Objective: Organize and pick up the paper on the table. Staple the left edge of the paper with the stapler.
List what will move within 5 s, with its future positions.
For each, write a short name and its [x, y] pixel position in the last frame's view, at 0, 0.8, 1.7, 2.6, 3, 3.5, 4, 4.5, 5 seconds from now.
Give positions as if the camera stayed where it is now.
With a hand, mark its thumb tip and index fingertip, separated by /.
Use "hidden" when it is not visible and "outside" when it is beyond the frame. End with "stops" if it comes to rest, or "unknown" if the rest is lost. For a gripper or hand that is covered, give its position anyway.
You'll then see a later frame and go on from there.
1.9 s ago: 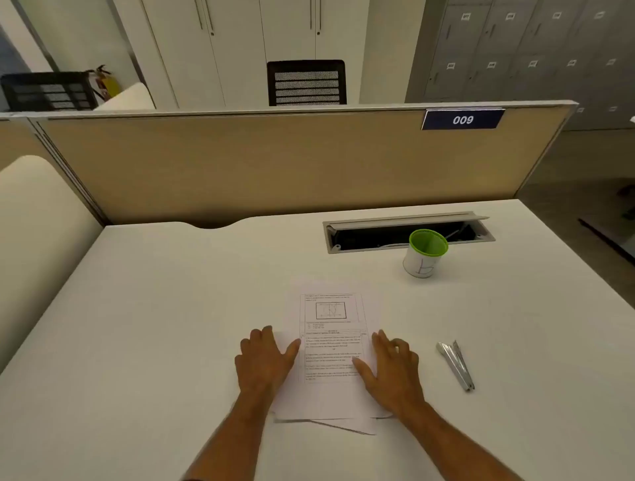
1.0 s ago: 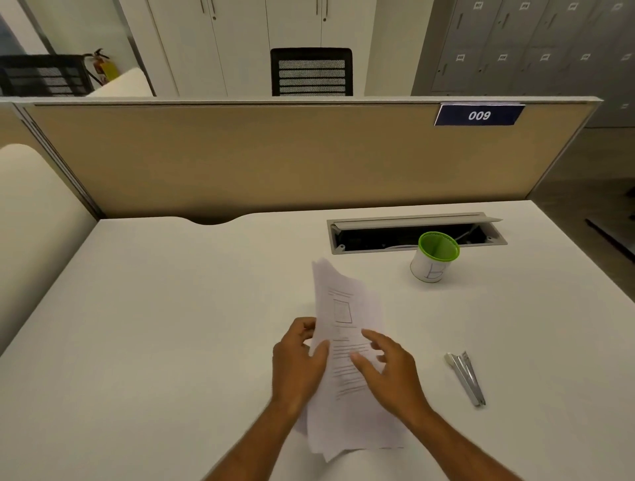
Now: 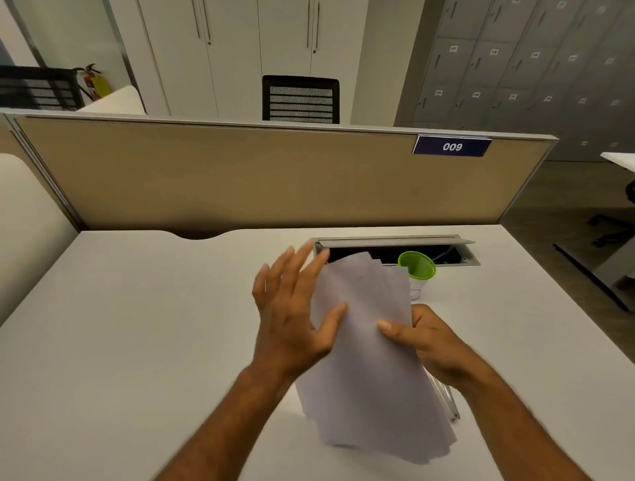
stack of printed white paper: [369, 362] [345, 418] [360, 445] [374, 452] stops
silver metal stapler: [446, 399] [446, 399] [389, 366] [341, 400] [334, 398] [333, 396] [331, 397] [326, 397] [330, 387]
left hand: [345, 306]/[324, 255] [288, 360]/[278, 369] [306, 417]/[288, 397] [329, 425]/[319, 374] [334, 428]/[319, 374] stops
right hand: [376, 320]/[365, 315] [413, 385]/[409, 372] [392, 364]/[399, 355] [344, 404]/[341, 388] [339, 401]/[336, 391] [342, 398]/[336, 388] [343, 401]/[334, 387] [335, 400]/[338, 400] [336, 390]/[337, 396]

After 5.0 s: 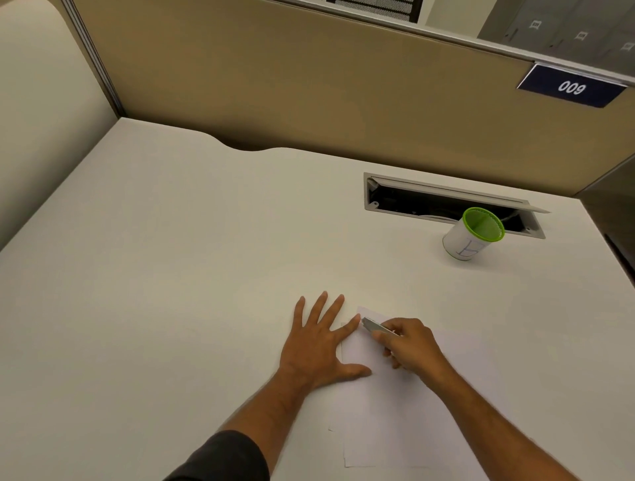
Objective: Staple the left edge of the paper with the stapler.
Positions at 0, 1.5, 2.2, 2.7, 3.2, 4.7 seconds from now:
silver metal stapler: [379, 329] [381, 332] [373, 342] [374, 335] [377, 341] [382, 331]
right hand: [375, 331]/[375, 337] [376, 337]/[375, 334] [371, 343]/[371, 339] [366, 336]/[375, 349] [371, 344]/[372, 342] [377, 327]/[382, 342]

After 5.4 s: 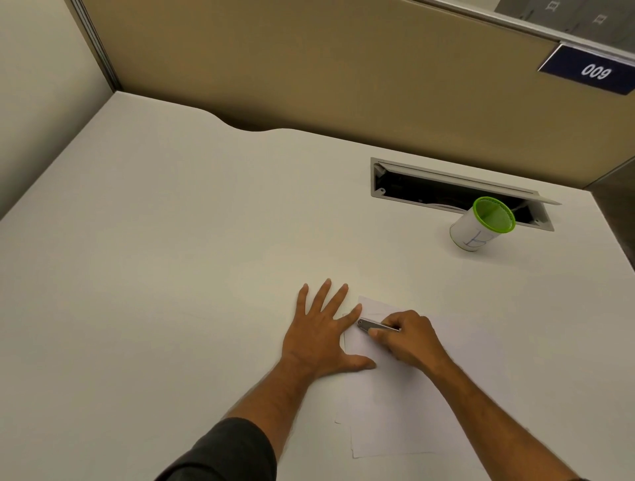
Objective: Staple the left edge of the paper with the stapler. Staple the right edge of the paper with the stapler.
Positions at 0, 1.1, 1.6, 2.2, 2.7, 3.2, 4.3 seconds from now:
stack of printed white paper: [419, 383] [345, 372] [254, 344] [287, 319] [302, 307] stops
silver metal stapler: [378, 327] [393, 363] [394, 367] [400, 368] [394, 362] [390, 361] [387, 349]
left hand: [375, 362]/[359, 304] [356, 293]/[354, 247] [359, 331]/[362, 300] [361, 393]/[364, 329] [375, 378]/[378, 315] stops
right hand: [370, 329]/[379, 340] [388, 374]/[388, 347] [387, 377]/[388, 363] [393, 374]/[396, 372] [389, 369]/[391, 364] [384, 368]/[386, 360] [380, 353]/[388, 360]

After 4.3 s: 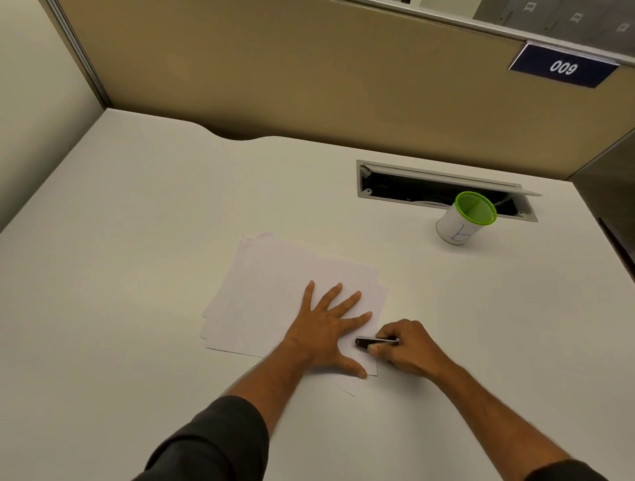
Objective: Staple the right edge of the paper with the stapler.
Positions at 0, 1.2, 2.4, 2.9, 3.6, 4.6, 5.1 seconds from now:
silver metal stapler: [377, 342] [377, 353] [369, 362] [374, 355] [379, 353] [431, 307] [444, 320]
left hand: [366, 373]/[368, 309] [365, 371]/[375, 315] [364, 371]/[375, 316] [364, 372]/[375, 316] [365, 371]/[374, 316] [367, 370]/[370, 308] [357, 394]/[345, 324]
right hand: [371, 347]/[378, 353] [385, 356]/[375, 347] [387, 384]/[381, 367] [371, 356]/[382, 369] [370, 355]/[386, 354] [427, 312]/[425, 311] [418, 321]/[429, 304]

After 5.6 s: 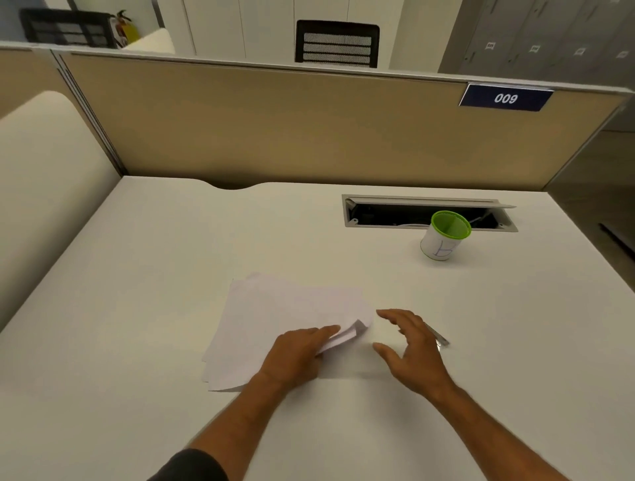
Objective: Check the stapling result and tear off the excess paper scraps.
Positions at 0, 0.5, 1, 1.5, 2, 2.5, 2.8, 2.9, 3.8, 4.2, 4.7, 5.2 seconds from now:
stack of printed white paper: [278, 329] [355, 304] [349, 322] [356, 322] [353, 327] [351, 329] [353, 329] [351, 328] [347, 245] [352, 246] [356, 270] [356, 267]
left hand: [317, 353]/[336, 325] [342, 291]/[345, 279] [359, 248]/[369, 245] [371, 246]/[378, 244] [372, 237]/[382, 244] [386, 257]/[378, 240] [382, 251]/[378, 245] [380, 250]/[378, 242] [351, 199]/[346, 190] [351, 202]/[347, 191] [323, 230]/[314, 213] [318, 242]/[290, 220]
right hand: [376, 346]/[379, 313] [375, 297]/[371, 259] [379, 258]/[386, 242] [385, 248]/[393, 233] [383, 251]/[392, 244] [384, 252]/[392, 245] [376, 245]/[389, 241] [376, 242]/[388, 239] [468, 216]/[465, 213] [465, 206]/[464, 203] [402, 249]/[404, 232] [390, 268]/[392, 257]

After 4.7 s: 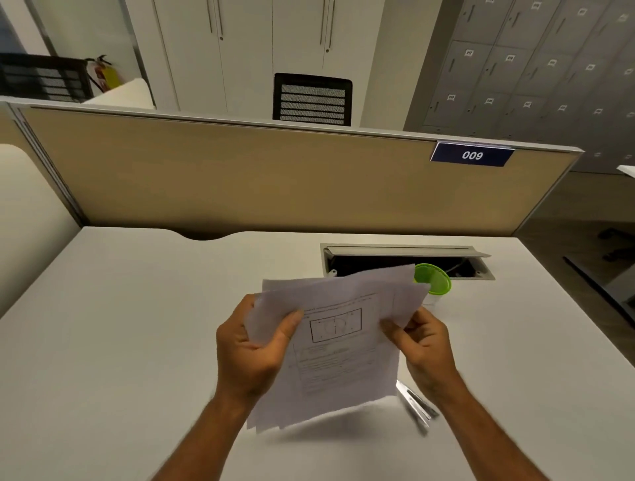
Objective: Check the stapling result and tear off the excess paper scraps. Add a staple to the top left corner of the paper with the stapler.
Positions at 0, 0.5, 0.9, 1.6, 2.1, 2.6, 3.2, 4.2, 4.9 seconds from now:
stack of printed white paper: [335, 347] [334, 349] [335, 352] [331, 360] [329, 362] [320, 367] [316, 368] [338, 421] [343, 430]
silver metal stapler: [417, 406] hidden hidden hidden hidden hidden [421, 405] [401, 325] [373, 337]
left hand: [297, 314]/[286, 297] [290, 333]/[259, 311] [283, 326]/[280, 314] [282, 331]/[266, 309] [256, 334]/[279, 336] [255, 321]/[268, 335] [259, 321]/[272, 336] [311, 343]/[328, 334] [331, 349]/[340, 344]
right hand: [384, 324]/[385, 305] [372, 348]/[374, 334] [369, 352]/[386, 324] [371, 357]/[383, 333] [367, 363]/[371, 346] [383, 376]/[387, 368] [418, 428]/[429, 410] [369, 365]/[364, 296] [341, 373]/[338, 317]

